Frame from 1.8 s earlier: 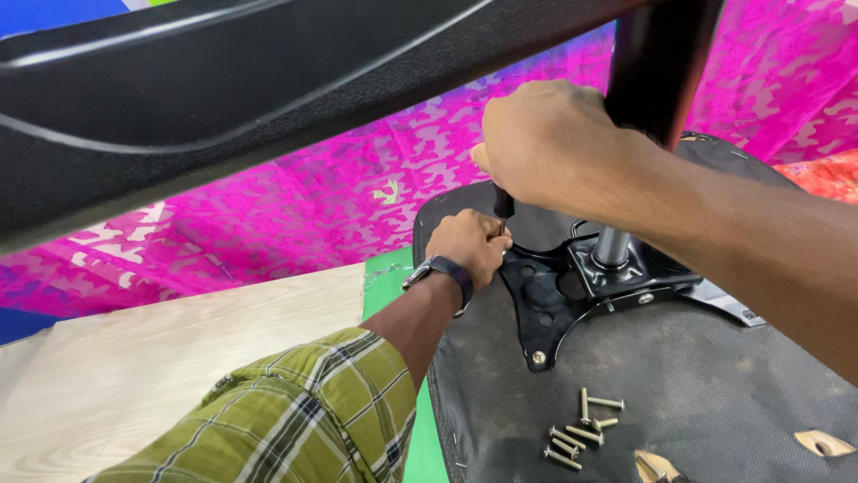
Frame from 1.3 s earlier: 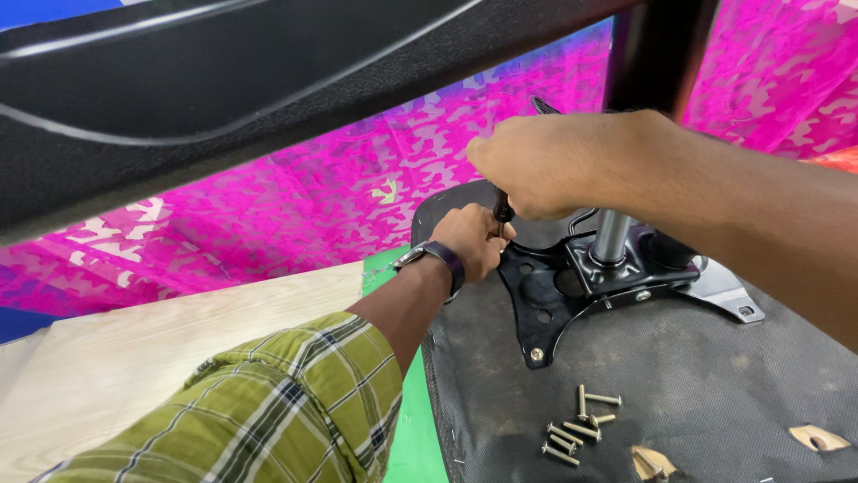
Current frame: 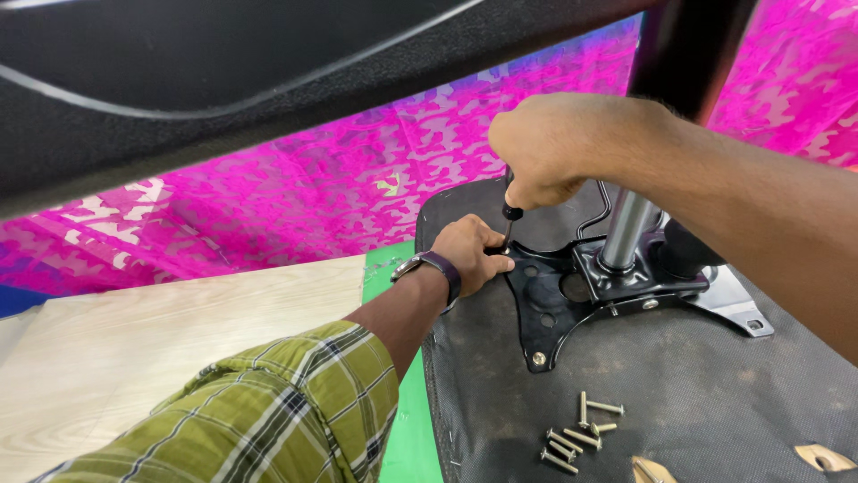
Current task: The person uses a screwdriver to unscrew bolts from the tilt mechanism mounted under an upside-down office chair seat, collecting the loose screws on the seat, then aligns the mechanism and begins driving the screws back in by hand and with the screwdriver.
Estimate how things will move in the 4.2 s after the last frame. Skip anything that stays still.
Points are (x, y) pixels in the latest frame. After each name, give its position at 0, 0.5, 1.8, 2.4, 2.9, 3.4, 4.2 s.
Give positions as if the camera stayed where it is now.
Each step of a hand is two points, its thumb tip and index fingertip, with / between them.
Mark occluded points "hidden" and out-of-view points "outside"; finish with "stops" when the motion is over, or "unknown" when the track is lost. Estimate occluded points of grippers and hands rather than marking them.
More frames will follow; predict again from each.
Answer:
left hand: (510, 266)/(504, 250) (510, 268)/(503, 253) (503, 249)/(500, 250) (504, 256)/(507, 247) (519, 252)/(501, 252) (507, 245)/(507, 241) (506, 251)/(509, 241)
right hand: (536, 189)/(571, 185) (547, 190)/(567, 193) (527, 214)/(524, 193) (528, 207)/(534, 184) (559, 194)/(561, 216) (528, 217)/(537, 193) (531, 203)/(549, 179)

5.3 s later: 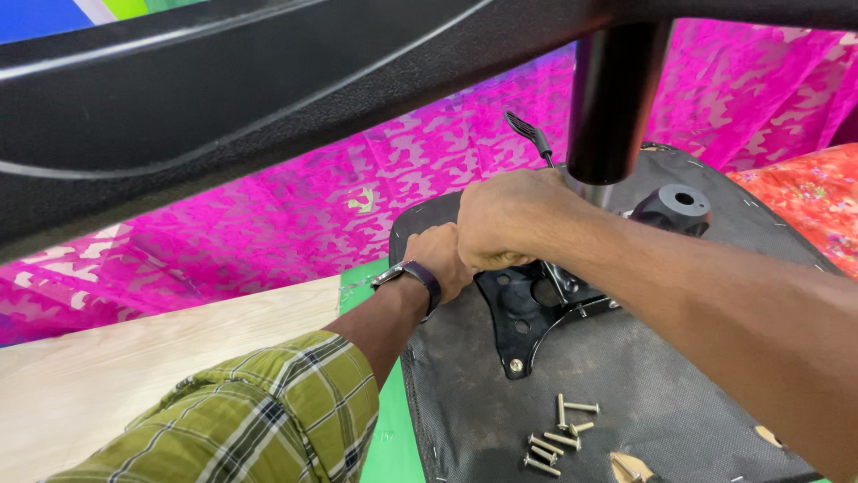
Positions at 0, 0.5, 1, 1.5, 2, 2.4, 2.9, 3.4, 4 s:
black-handled screwdriver: hidden hidden hidden (473, 229) (475, 222) (483, 216) hidden hidden (537, 317)
left hand: (477, 263)/(470, 254) (473, 267)/(466, 262) (475, 261)/(474, 262) (479, 261)/(477, 260) (483, 265)/(481, 262) (484, 267)/(481, 264) (485, 269)/(494, 245) (485, 302)/(479, 253) (475, 299)/(463, 269)
right hand: (532, 258)/(524, 255) (530, 257)/(525, 279) (494, 237)/(490, 207) (483, 219)/(473, 194) (486, 210)/(491, 194) (477, 206)/(488, 199) (489, 232)/(487, 228) (462, 320)/(470, 283) (566, 361)/(593, 341)

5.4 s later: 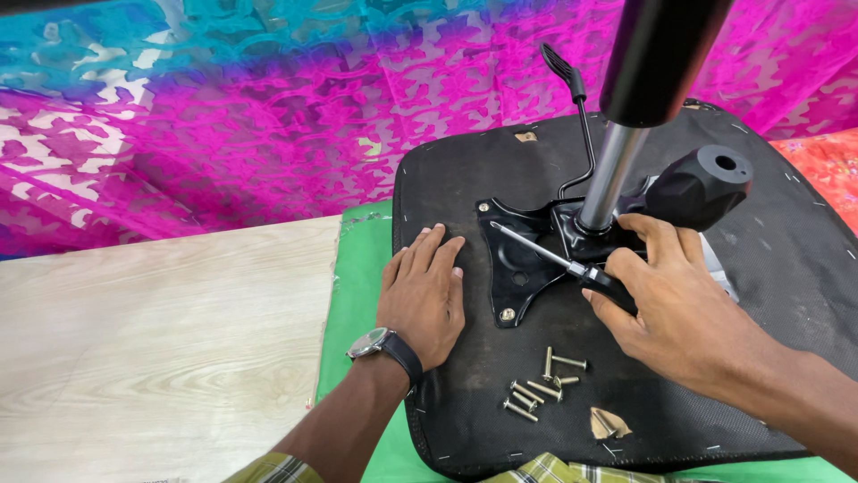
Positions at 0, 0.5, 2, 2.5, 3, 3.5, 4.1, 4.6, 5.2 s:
black-handled screwdriver: (576, 270) (581, 270) (737, 159) (740, 127) (746, 108) (747, 107) (590, 317) (570, 313) (566, 308)
long silver bolt: (548, 362) (548, 362) (548, 362) (548, 362) (548, 362) (548, 362) (548, 362) (539, 349) (532, 332)
left hand: (455, 274)/(455, 238) (463, 283)/(457, 248) (606, 151)/(595, 93) (609, 137)/(592, 80) (614, 134)/(590, 81) (624, 130)/(595, 77) (530, 385)/(520, 333) (548, 383)/(535, 339) (535, 352)/(522, 345)
right hand: (591, 305)/(616, 278) (594, 303)/(628, 287) (667, 167)/(643, 153) (689, 119)/(656, 148) (686, 105)/(668, 132) (692, 106)/(665, 136) (592, 346)/(594, 328) (583, 344)/(593, 311) (579, 337)/(590, 301)

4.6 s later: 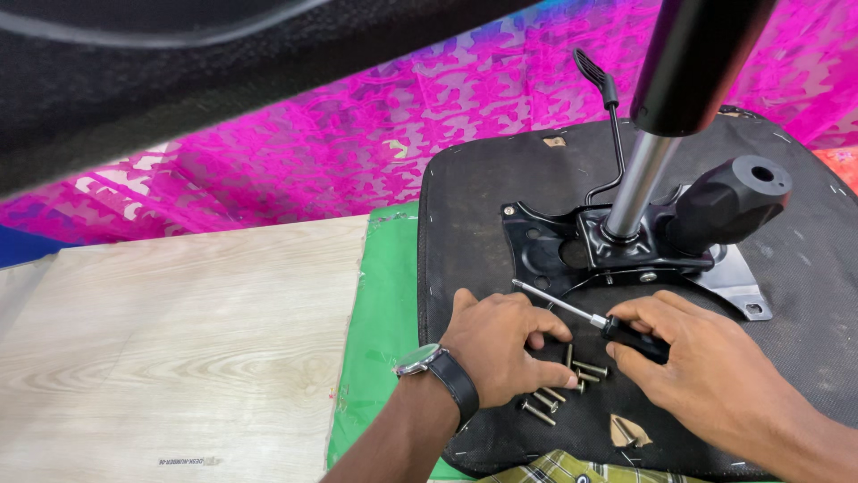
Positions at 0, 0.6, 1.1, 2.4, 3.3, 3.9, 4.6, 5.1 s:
black-handled screwdriver: (599, 322) (596, 317) (604, 315) (593, 320) (761, 274) (805, 253) (785, 247) (786, 248)
long silver bolt: (568, 357) (561, 338) (560, 338) (589, 379) (565, 359) (550, 347) stops
short silver bolt: (587, 378) (587, 378) (587, 378) hidden (594, 287) hidden hidden hidden
left hand: (575, 392)/(562, 346) (562, 360)/(548, 352) (560, 355)/(548, 341) (584, 392)/(569, 375) (581, 288)/(581, 289) (569, 197)/(589, 203) (584, 180)/(589, 196) (588, 186)/(594, 200)
right hand: (611, 354)/(624, 321) (608, 348)/(621, 311) (615, 341)/(626, 310) (612, 356)/(619, 314) (746, 308)/(781, 299) (753, 244)/(767, 225) (739, 238)/(727, 222) (739, 240)/(743, 217)

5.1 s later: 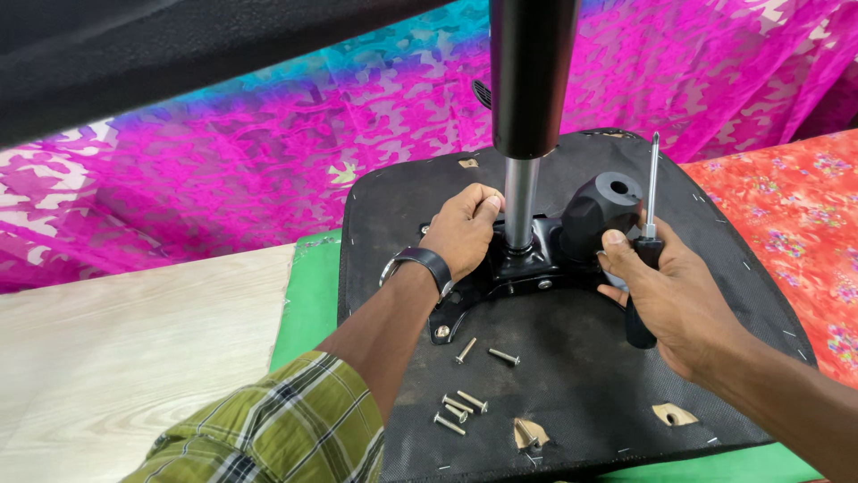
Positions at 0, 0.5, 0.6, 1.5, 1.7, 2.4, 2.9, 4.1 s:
left hand: (491, 200)/(501, 212) (492, 200)/(499, 212) (493, 200)/(500, 211) (494, 197)/(504, 207) (495, 198)/(506, 208) (490, 207)/(495, 213) (472, 257)/(481, 260) (528, 293)/(525, 305)
right hand: (609, 237)/(618, 219) (609, 230)/(617, 216) (609, 228)/(622, 215) (608, 227)/(610, 213) (612, 227)/(615, 216) (606, 227)/(610, 215) (611, 232)/(598, 227) (615, 258)/(620, 279)

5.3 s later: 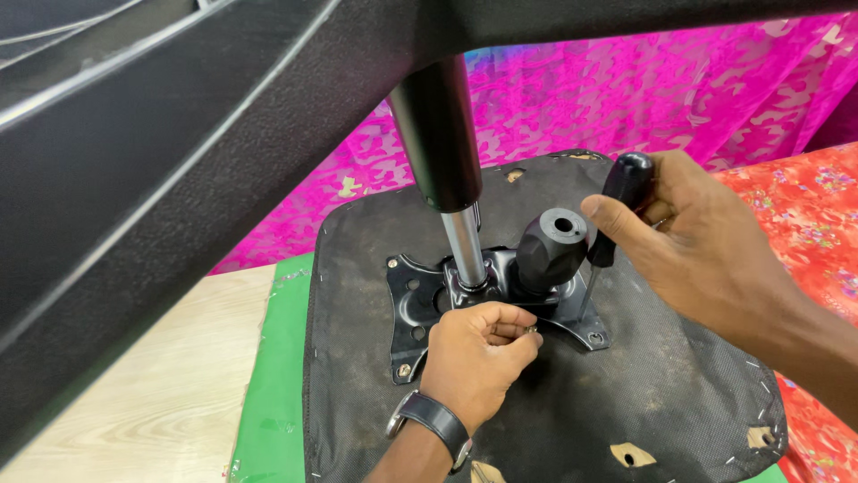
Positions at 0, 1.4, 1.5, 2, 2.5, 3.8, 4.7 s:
black-handled screwdriver: (605, 241) (659, 339) (657, 333) (653, 314) (663, 315) (665, 317) (632, 260)
short silver bolt: (532, 330) (571, 334) (574, 340) (569, 349) (581, 363) (572, 356) (565, 349)
left hand: (537, 337)/(535, 323) (569, 337)/(569, 326) (567, 336)/(567, 331) (561, 340)/(562, 339) (571, 357)/(570, 349) (563, 349)/(561, 349) (554, 340)/(554, 336)
right hand: (589, 208)/(629, 205) (601, 294)/(603, 302) (598, 292)/(603, 294) (596, 284)/(593, 271) (604, 279)/(600, 267) (607, 274)/(600, 270) (580, 228)/(570, 222)

